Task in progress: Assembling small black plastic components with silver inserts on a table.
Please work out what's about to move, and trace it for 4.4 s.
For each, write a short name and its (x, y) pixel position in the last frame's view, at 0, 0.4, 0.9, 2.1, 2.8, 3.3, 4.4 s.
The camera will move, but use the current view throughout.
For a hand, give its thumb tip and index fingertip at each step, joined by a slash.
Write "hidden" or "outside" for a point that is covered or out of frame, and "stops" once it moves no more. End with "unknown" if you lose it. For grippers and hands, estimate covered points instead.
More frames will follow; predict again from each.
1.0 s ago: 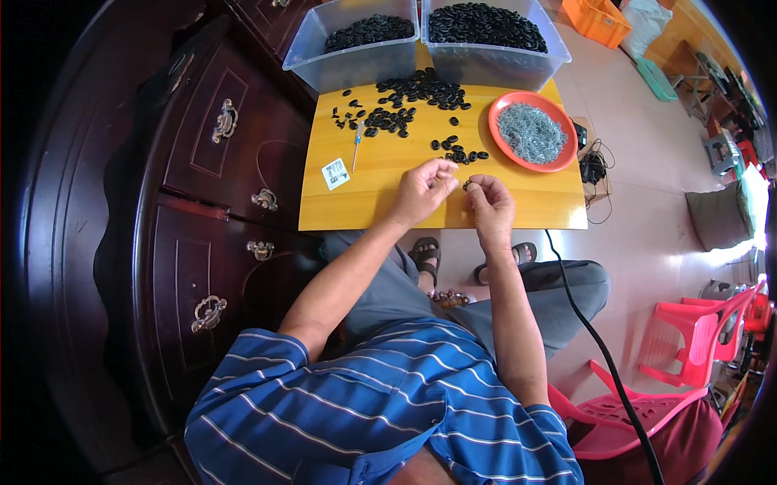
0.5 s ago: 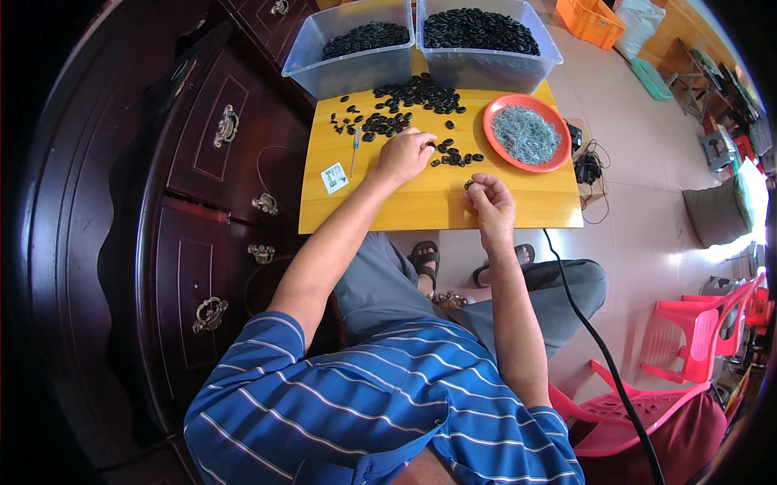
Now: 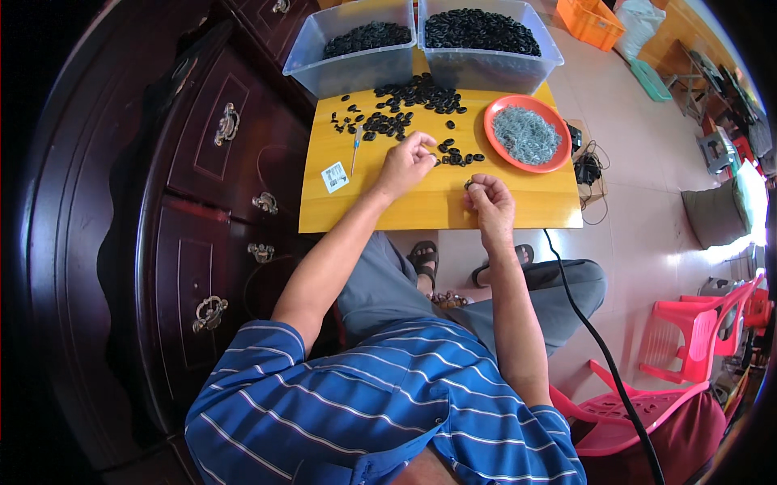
black oval plastic shell with silver insert: (469, 183) (465, 186) (462, 187) (457, 194) (463, 185) (463, 182) (457, 185)
black oval plastic cap: (435, 161) (446, 182) (450, 182) (454, 192) (462, 184) (461, 181) (454, 183)
left hand: (434, 158)/(433, 153) (448, 190)/(454, 179) (451, 192)/(456, 178) (454, 204)/(467, 190) (462, 193)/(466, 175) (461, 189)/(466, 175) (456, 190)/(457, 176)
right hand: (473, 187)/(474, 179) (471, 187)/(472, 181) (467, 190)/(468, 183) (460, 196)/(457, 196) (472, 185)/(466, 184) (474, 180)/(466, 183) (463, 182)/(456, 190)

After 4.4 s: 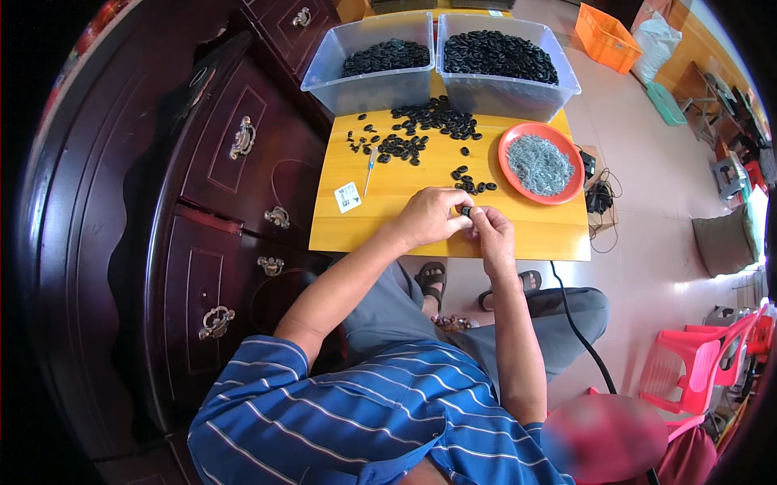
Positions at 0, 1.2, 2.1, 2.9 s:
left hand: (466, 218)/(468, 204) (448, 190)/(447, 188) (503, 180)/(500, 181) (520, 164)/(517, 162)
right hand: (474, 210)/(467, 217) (475, 209)/(467, 214) (495, 214)/(496, 206) (488, 214)/(488, 205)

